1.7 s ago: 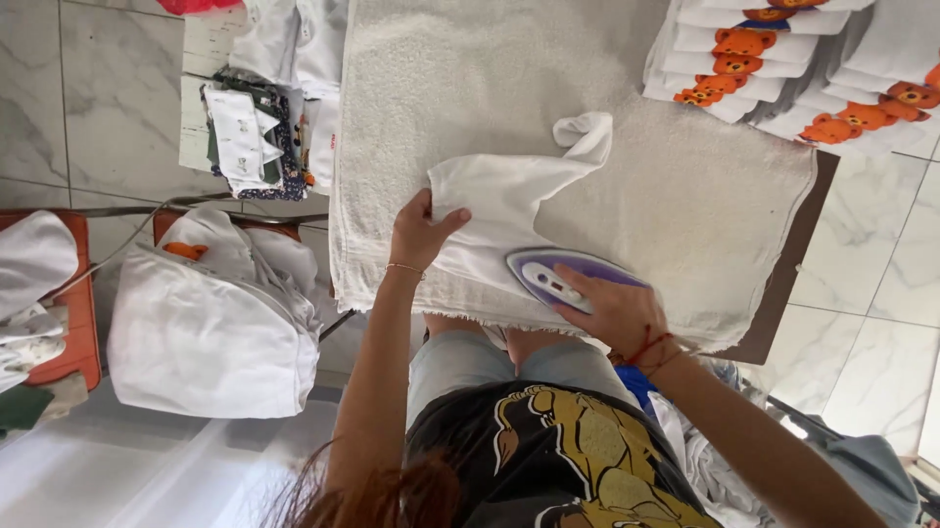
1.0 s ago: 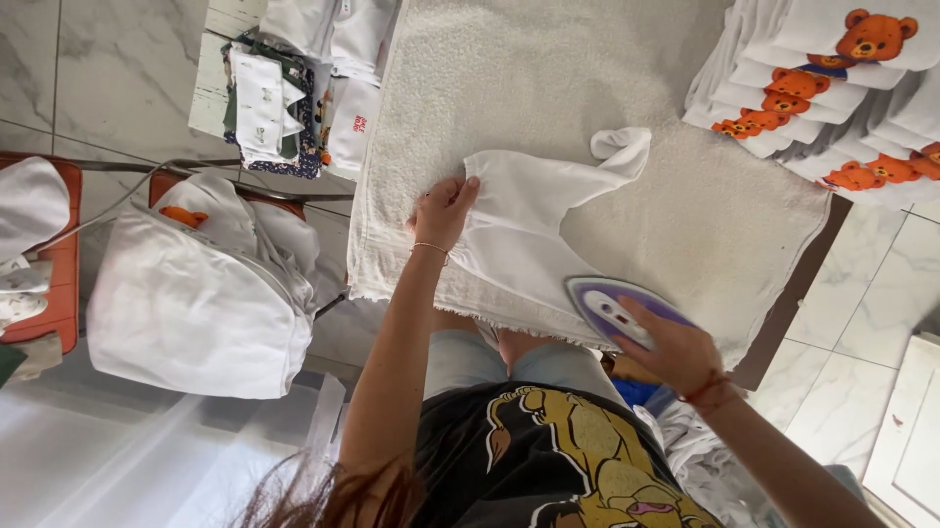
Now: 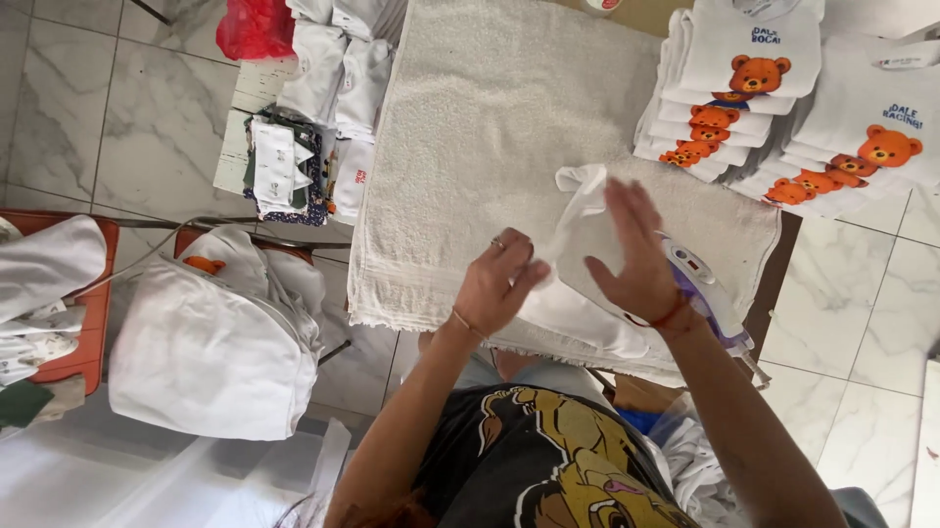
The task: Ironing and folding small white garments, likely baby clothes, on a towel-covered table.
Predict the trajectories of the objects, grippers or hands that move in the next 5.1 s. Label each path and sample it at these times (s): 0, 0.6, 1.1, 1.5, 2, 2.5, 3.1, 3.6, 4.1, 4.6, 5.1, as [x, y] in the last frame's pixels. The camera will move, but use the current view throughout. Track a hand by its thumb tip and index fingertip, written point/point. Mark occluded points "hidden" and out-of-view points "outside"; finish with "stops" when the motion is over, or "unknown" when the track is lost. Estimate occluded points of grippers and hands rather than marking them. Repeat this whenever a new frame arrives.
purple and white iron: [699, 290] [699, 290] [699, 290] [684, 282] [571, 279] [570, 271] [492, 232] [467, 253] [532, 228] [690, 278] [690, 278]
white footed baby pants: [558, 279] [497, 271] [509, 248] [499, 239] [483, 237] [472, 231] [447, 256] [439, 249] [469, 250] [501, 246] [471, 253]
left hand: [546, 262]/[525, 276] [484, 217]/[463, 202] [505, 197]/[494, 177] [488, 195]/[479, 167] [474, 186]/[478, 164] [437, 246]/[415, 255] [412, 278]/[416, 286] [408, 287]/[409, 292] [413, 283]/[407, 287] [448, 239]/[444, 231] [431, 252]/[428, 241]
right hand: [586, 252]/[602, 190] [611, 317]/[609, 312] [596, 308]/[597, 301] [667, 293]/[699, 277] [572, 285]/[577, 253] [565, 275]/[574, 241] [492, 253]/[477, 221] [479, 281]/[448, 261] [520, 231]/[527, 194] [671, 264]/[713, 225] [477, 205]/[464, 184]

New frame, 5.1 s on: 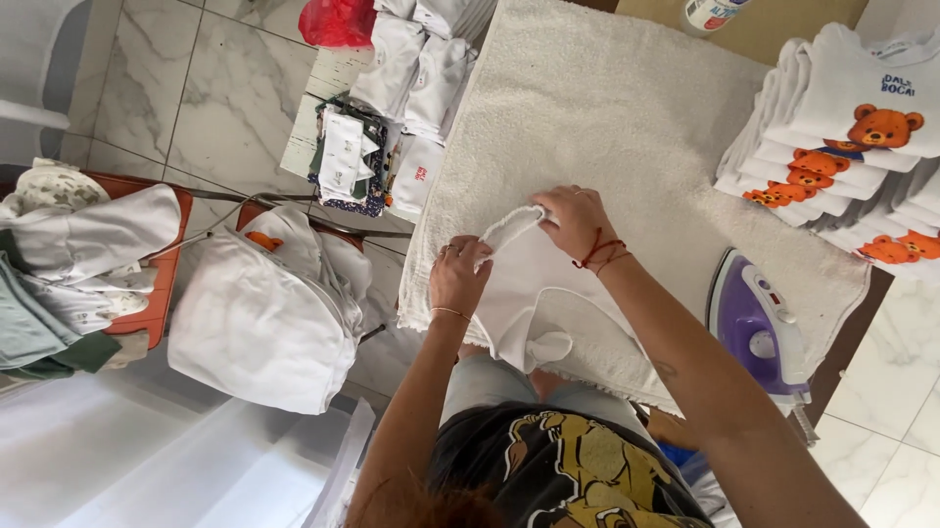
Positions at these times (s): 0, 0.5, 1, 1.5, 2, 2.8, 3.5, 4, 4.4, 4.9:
white footed baby pants: [529, 271] [599, 317] [684, 366] [622, 357] [678, 377] [785, 362] [742, 377] [704, 227] [630, 277] [573, 283]
left hand: [487, 265]/[486, 254] [585, 321]/[578, 300] [729, 399]/[741, 388] [567, 286]/[587, 313] [619, 397]/[595, 384] [783, 416]/[793, 302] [858, 462]/[902, 439] [689, 211]/[729, 191] [557, 327]/[548, 335] [497, 303]/[486, 286]
right hand: [541, 224]/[531, 202] [635, 306]/[641, 276] [679, 359]/[696, 343] [694, 369]/[706, 359] [751, 408]/[759, 367] [852, 391]/[889, 375] [827, 364]/[721, 362] [739, 254]/[767, 221] [653, 314]/[647, 314] [674, 252]/[682, 235]

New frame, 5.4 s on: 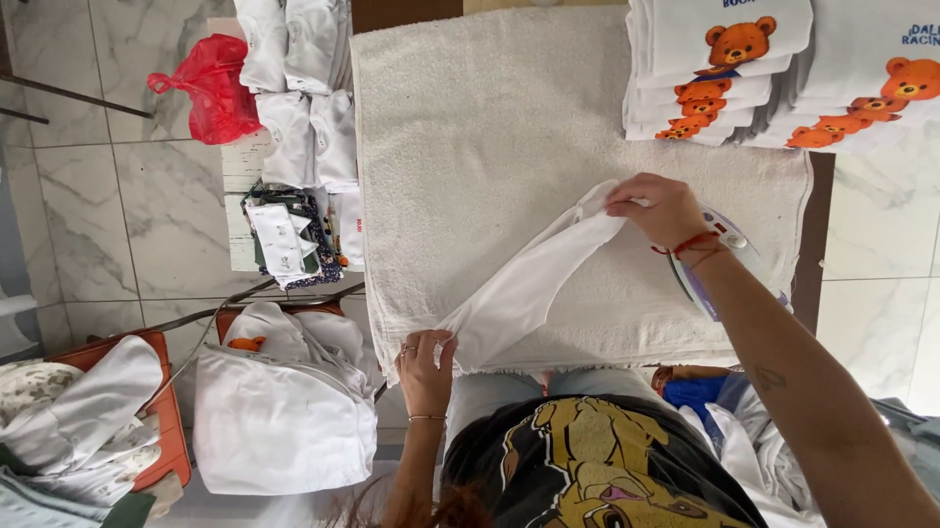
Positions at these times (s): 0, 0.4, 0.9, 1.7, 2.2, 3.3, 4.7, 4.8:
purple and white iron: [717, 261] [717, 261] [717, 261] [717, 261] [717, 261] [663, 266] [698, 281] [698, 280]
white footed baby pants: [526, 286] [521, 287] [518, 287] [543, 274] [566, 244] [567, 237] [589, 172] [590, 90]
left hand: [454, 342]/[447, 338] [455, 341]/[446, 332] [454, 339]/[440, 340] [518, 273]/[518, 282] [550, 261]/[557, 240] [511, 275]/[510, 247] [608, 168]/[572, 143] [601, 91]/[568, 68]
right hand: [606, 207]/[609, 204] [697, 217]/[691, 194] [603, 200]/[604, 199] [575, 239]/[523, 267] [584, 197]/[585, 175] [655, 271]/[663, 237] [709, 273]/[736, 239] [711, 272]/[735, 242]

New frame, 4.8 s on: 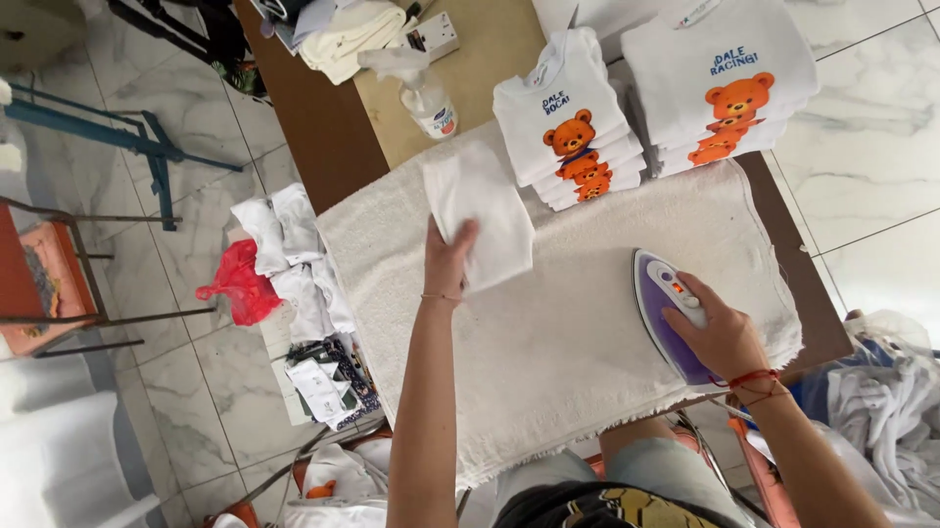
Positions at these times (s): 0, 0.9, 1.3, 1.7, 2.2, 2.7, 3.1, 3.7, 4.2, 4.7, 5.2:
white footed baby pants: hidden [884, 476] outside outside outside [679, 448] [540, 412] [521, 402] [487, 380] [480, 368] [479, 372]
left hand: [483, 215]/[460, 201] [916, 485]/[936, 471] [935, 499]/[932, 490] outside outside [656, 434]/[600, 394] [426, 372]/[430, 386] [377, 429]/[304, 442] [434, 445]/[455, 448] [548, 415]/[552, 414] [553, 413]/[553, 415]
right hand: [664, 314]/[677, 277] [919, 510]/outside outside outside outside [773, 512]/[741, 452] [740, 445]/[735, 440] [803, 378]/[820, 380] [646, 431]/[653, 431] [599, 373]/[605, 372] [800, 444]/[793, 459]

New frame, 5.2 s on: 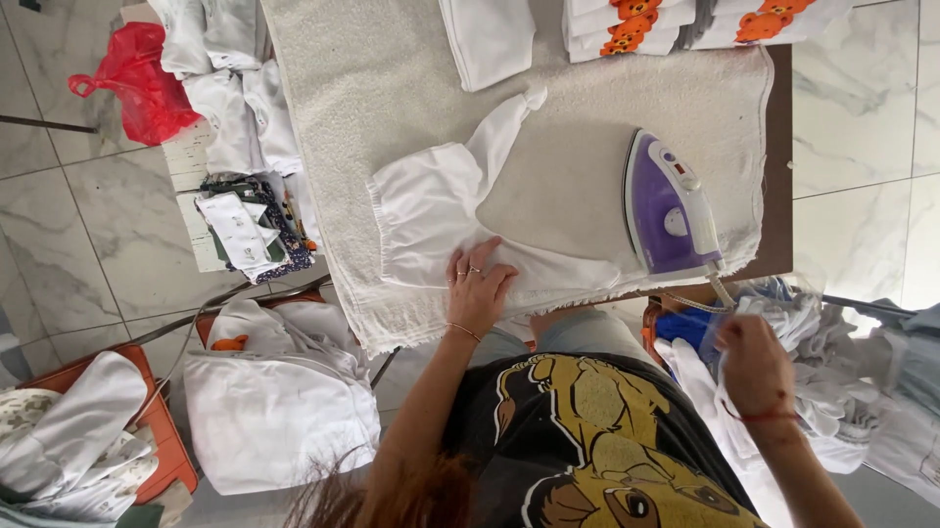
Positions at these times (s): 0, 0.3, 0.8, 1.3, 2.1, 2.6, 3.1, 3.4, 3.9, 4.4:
purple and white iron: [670, 208] [670, 208] [648, 222] [464, 262] [432, 265] [474, 268] [653, 205] stops
white footed baby pants: [441, 220] [435, 224] [440, 224] [433, 217] [414, 208] [422, 211] [456, 257] [482, 330] [431, 240] [444, 229]
left hand: [511, 273]/[510, 276] [511, 283]/[525, 278] [436, 253]/[430, 243] [390, 249]/[383, 253] [370, 216]/[366, 221] [371, 212]/[357, 216] [446, 250]/[434, 256] [453, 388]/[434, 387] [384, 178]/[371, 178] [411, 184]/[390, 167]
right hand: [732, 326]/[720, 338] [784, 451]/[811, 437] [639, 226]/[653, 188] [438, 290]/[419, 254] [423, 293]/[406, 256] [464, 288]/[450, 251] [550, 214]/[557, 153] [505, 306]/[471, 277] [569, 252]/[569, 240] [596, 260]/[599, 257]

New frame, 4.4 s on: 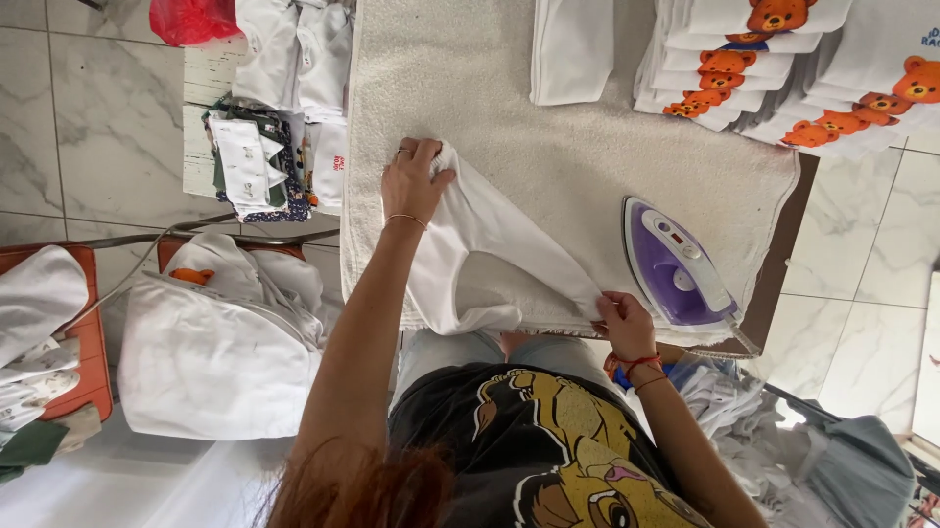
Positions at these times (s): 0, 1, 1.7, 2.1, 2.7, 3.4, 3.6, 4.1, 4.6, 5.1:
purple and white iron: [676, 264] [676, 264] [662, 272] [517, 243] [553, 285] [450, 227] [450, 249] [444, 258] [391, 257] [384, 269]
white footed baby pants: [467, 227] [460, 230] [466, 243] [451, 234] [450, 234] [414, 258] [409, 242] [414, 259] [427, 286] [423, 295]
left hand: [451, 175]/[437, 152] [575, 286]/[591, 259] [490, 203]/[485, 174] [452, 169]/[433, 160] [433, 178]/[411, 169] [357, 279]/[364, 279] [366, 276]/[376, 282] [404, 318]/[396, 330] [422, 325]/[420, 341] [431, 334]/[428, 342]
right hand: [601, 299]/[603, 297] [580, 307]/[589, 307] [649, 279]/[674, 244] [501, 246]/[513, 210] [540, 290]/[556, 254] [454, 239]/[443, 208] [459, 270]/[430, 253] [462, 289]/[428, 283] [398, 276]/[364, 252] [390, 293]/[362, 264]

